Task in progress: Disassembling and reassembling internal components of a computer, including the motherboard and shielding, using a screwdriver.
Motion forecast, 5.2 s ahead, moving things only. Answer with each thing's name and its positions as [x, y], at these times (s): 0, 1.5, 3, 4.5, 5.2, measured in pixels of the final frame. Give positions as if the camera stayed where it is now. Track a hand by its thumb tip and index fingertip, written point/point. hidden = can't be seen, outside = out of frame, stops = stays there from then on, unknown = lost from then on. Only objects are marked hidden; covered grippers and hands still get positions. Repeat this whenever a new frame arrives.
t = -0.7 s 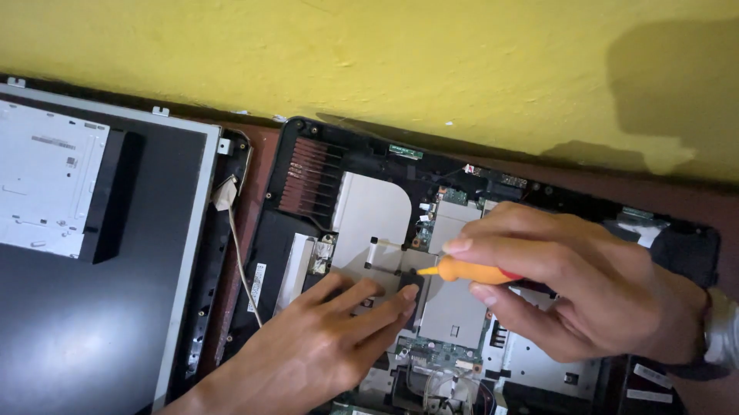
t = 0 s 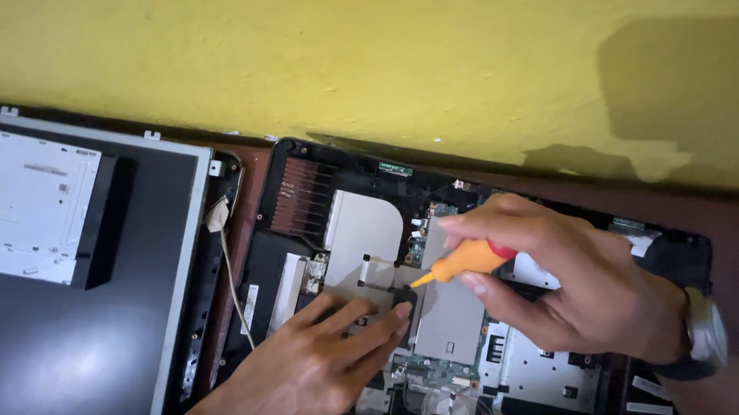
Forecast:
orange screwdriver with red cap: [464, 261] [422, 320] [440, 354] [429, 371] [434, 318]
left hand: [391, 357]/[404, 326] [420, 368]/[382, 297] [439, 351]/[429, 292] [443, 350]/[430, 294] [446, 343]/[436, 297]
right hand: [473, 283]/[454, 218] [407, 312]/[449, 278] [459, 363]/[452, 336] [470, 376]/[436, 355] [467, 338]/[494, 306]

